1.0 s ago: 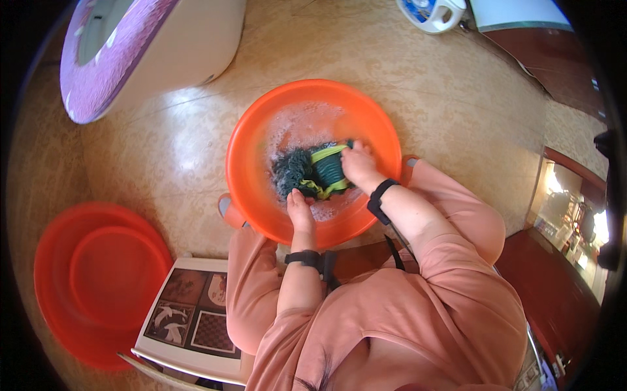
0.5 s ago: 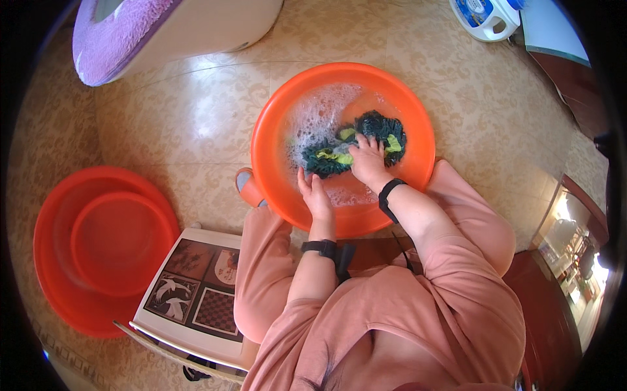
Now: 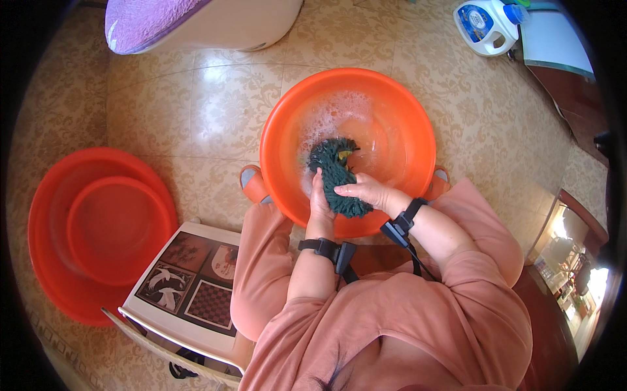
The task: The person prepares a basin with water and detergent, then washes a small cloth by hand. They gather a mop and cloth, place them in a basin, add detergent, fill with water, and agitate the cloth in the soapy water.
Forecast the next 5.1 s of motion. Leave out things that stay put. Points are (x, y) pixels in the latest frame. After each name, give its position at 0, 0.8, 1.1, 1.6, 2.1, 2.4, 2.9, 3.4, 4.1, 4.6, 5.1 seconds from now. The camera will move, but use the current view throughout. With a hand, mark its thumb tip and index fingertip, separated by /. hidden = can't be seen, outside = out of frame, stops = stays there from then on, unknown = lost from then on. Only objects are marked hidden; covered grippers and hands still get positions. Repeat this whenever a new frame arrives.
dark green mop head with lime trim: (338, 176) (343, 176) (341, 174) (342, 179) (340, 168) (342, 166) (342, 180) (343, 150) (334, 174) (349, 165) (341, 168)
left hand: (318, 169)/(332, 163) (325, 182)/(305, 175) (323, 167)/(328, 163) (326, 171)/(329, 165) (330, 173)/(313, 166) (324, 168)/(321, 165) (320, 165)/(328, 159) (327, 171)/(316, 164) (319, 173)/(336, 166) (346, 184)/(348, 187) (324, 165)/(322, 158)
right hand: (338, 187)/(333, 186) (362, 156)/(366, 147) (337, 168)/(338, 155) (345, 163)/(349, 158) (361, 154)/(365, 148) (338, 156)/(345, 140) (331, 168)/(339, 168) (350, 157)/(357, 132) (332, 183)/(331, 172) (371, 152)/(379, 130) (346, 167)/(347, 146)

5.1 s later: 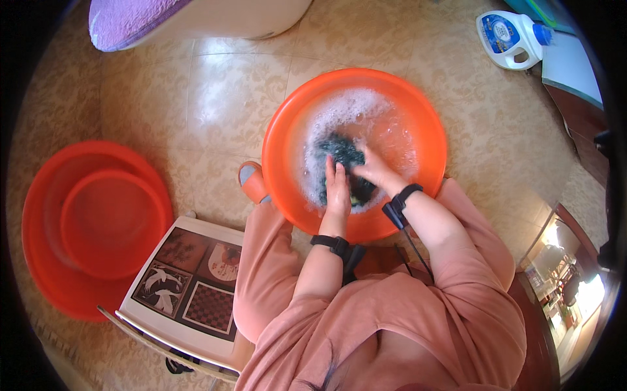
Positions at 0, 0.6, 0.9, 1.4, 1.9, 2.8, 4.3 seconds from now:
dark green mop head with lime trim: (348, 169) (350, 174) (352, 157) (343, 169) (347, 171) (355, 163) (392, 237)
left hand: (331, 165)/(328, 157) (327, 161)/(335, 157) (325, 173)/(310, 170) (331, 175)/(350, 172) (336, 174)/(343, 170) (326, 179)/(309, 174) (396, 242)/(409, 227)
right hand: (353, 168)/(355, 145) (354, 162)/(360, 155) (370, 147)/(386, 120) (351, 180)/(352, 165) (361, 173)/(366, 160) (382, 165)/(375, 160) (412, 209)/(378, 189)

